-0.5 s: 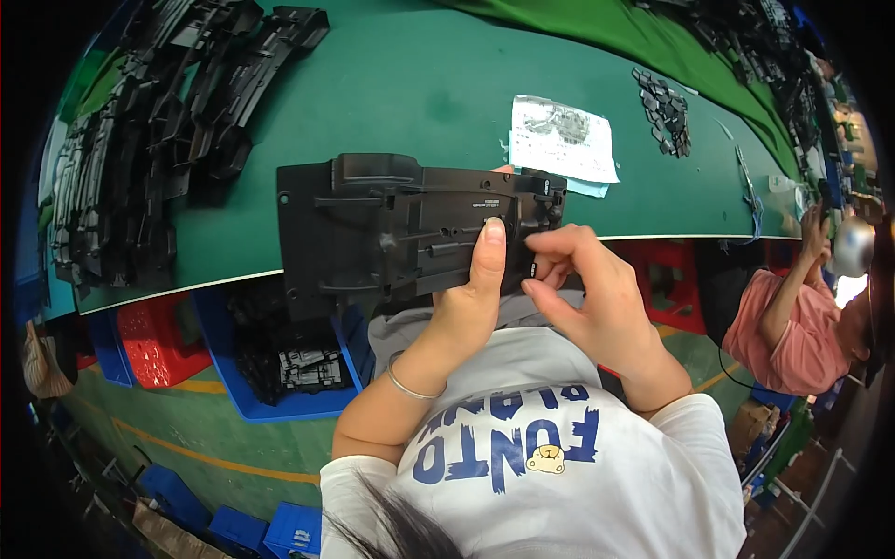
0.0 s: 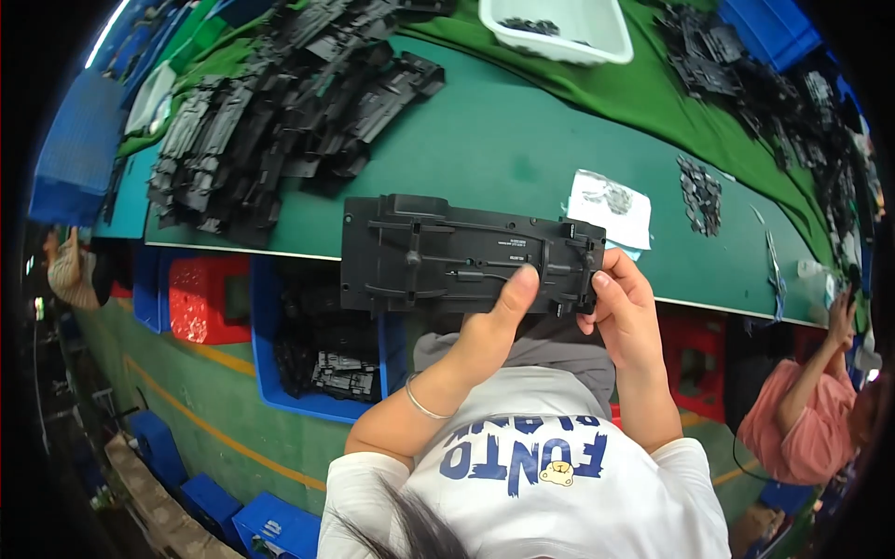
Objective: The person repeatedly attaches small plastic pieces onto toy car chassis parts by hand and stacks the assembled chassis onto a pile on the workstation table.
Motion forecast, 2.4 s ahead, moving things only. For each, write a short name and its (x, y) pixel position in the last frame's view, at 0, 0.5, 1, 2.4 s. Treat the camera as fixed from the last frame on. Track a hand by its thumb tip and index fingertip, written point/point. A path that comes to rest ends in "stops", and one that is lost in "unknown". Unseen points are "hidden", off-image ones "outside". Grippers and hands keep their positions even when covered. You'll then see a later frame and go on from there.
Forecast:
black toy car chassis: (473, 257) (410, 276) (113, 231) hidden
left hand: (529, 278)/(555, 265) (381, 333)/(371, 261) (132, 260)/(104, 261) (189, 319)/(204, 287)
right hand: (598, 275)/(597, 270) (524, 251)/(524, 252) (601, 245)/(597, 235) (666, 128)/(663, 129)

